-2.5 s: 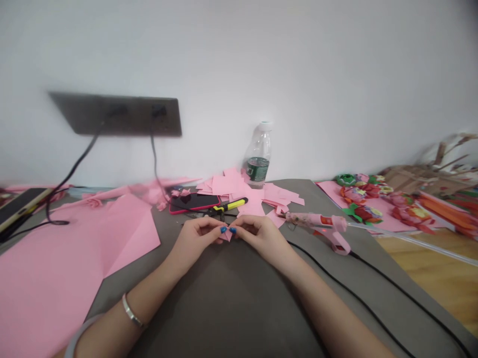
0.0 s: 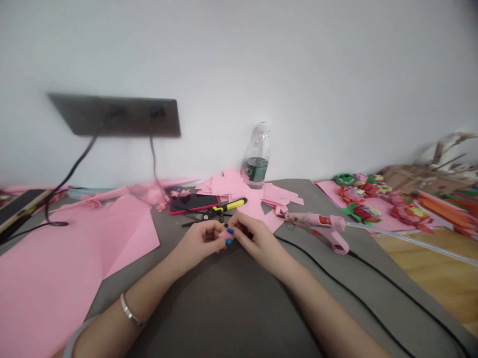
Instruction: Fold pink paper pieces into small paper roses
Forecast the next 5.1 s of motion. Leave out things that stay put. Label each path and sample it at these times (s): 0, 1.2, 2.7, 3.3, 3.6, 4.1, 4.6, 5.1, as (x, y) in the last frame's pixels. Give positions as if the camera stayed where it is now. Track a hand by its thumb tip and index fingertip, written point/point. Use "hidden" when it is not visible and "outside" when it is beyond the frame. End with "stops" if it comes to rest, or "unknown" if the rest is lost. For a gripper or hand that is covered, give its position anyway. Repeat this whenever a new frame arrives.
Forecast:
small folded pink paper piece: (225, 235) (226, 225) (227, 227) (228, 227) (226, 226) (222, 226) (225, 227) (227, 233)
left hand: (235, 236)/(227, 241) (229, 227)/(229, 222) (228, 226)/(230, 224) (229, 226)/(231, 223) (228, 225)/(229, 223) (223, 221)/(221, 219) (227, 225)/(222, 227) (229, 228)/(226, 230)
right hand: (231, 229)/(231, 236) (233, 226)/(227, 223) (237, 230)/(225, 224) (237, 226)/(233, 223) (235, 226)/(230, 227) (230, 228)/(221, 229) (229, 222)/(229, 222) (229, 225)/(229, 229)

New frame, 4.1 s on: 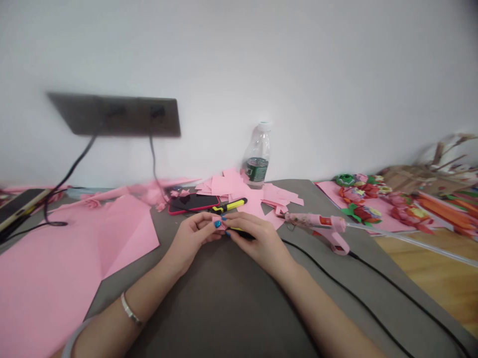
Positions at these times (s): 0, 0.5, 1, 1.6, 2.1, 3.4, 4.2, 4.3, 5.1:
left hand: (222, 221)/(221, 219) (227, 225)/(222, 227) (229, 229)/(226, 230) (229, 228)/(220, 230) (229, 228)/(223, 233) (224, 221)/(220, 230) (222, 220)/(217, 227) (221, 220)/(218, 226) (226, 223)/(222, 227)
right hand: (230, 229)/(221, 229) (229, 222)/(229, 223) (229, 225)/(229, 229) (225, 228)/(228, 231) (228, 228)/(228, 233) (227, 237)/(221, 234) (227, 235)/(229, 238) (228, 235)/(231, 237) (227, 230)/(233, 231)

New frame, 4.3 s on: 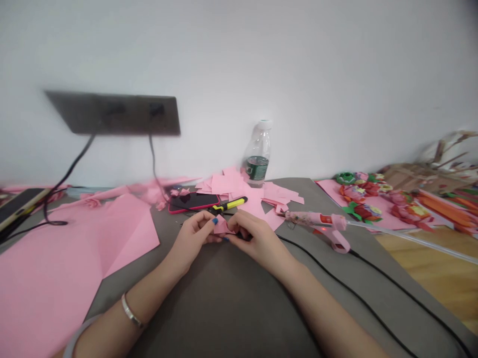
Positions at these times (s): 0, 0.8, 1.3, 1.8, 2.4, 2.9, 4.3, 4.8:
left hand: (222, 218)/(218, 225) (227, 222)/(223, 226) (230, 228)/(223, 228) (232, 235)/(224, 222) (233, 232)/(227, 231) (232, 229)/(225, 238) (235, 238)/(240, 242) (229, 228)/(225, 245)
right hand: (228, 234)/(231, 236) (228, 228)/(234, 230) (227, 228)/(236, 228) (229, 222)/(238, 224) (228, 223)/(232, 225) (227, 227)/(234, 229) (231, 224)/(235, 231) (229, 223)/(230, 226)

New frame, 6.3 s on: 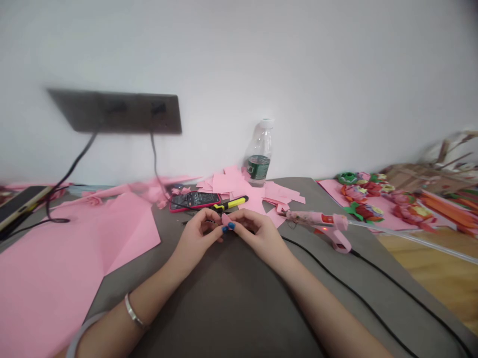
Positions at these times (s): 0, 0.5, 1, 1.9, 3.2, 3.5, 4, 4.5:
left hand: (229, 225)/(221, 223) (229, 225)/(233, 222) (227, 225)/(232, 223) (227, 222)/(231, 218) (228, 225)/(233, 217) (227, 225)/(232, 218) (227, 224)/(231, 217) (229, 225)/(229, 221)

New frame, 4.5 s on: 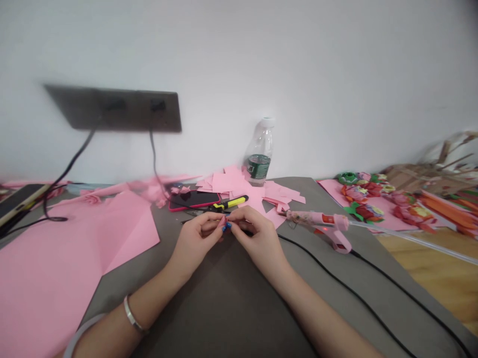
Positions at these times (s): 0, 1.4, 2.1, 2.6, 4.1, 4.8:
small folded pink paper piece: (224, 223) (226, 225) (226, 226) (225, 227) (215, 227) (220, 225)
right hand: (231, 223)/(228, 223) (231, 221)/(229, 225) (231, 222)/(229, 227) (231, 222)/(230, 226) (229, 227)/(218, 228) (232, 225)/(228, 226)

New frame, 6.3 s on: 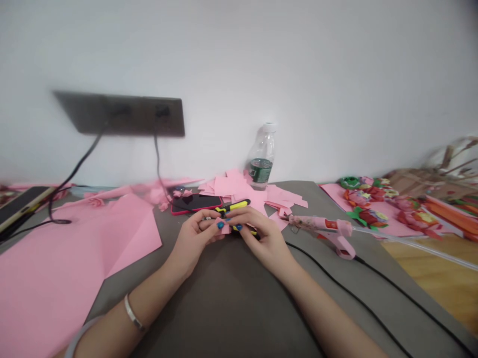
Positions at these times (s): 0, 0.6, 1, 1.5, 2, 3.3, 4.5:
small folded pink paper piece: (226, 228) (228, 231) (228, 233) (227, 234) (228, 235) (227, 233) (228, 238)
left hand: (225, 220)/(220, 218) (231, 226)/(225, 223) (229, 228)/(226, 221) (230, 227)/(225, 229) (230, 227)/(226, 229) (227, 225)/(224, 223) (230, 228)/(227, 230)
right hand: (242, 224)/(228, 225) (238, 226)/(232, 226) (239, 225)/(232, 227) (236, 225)/(229, 229) (237, 225)/(232, 231) (245, 222)/(231, 220) (231, 227)/(232, 233)

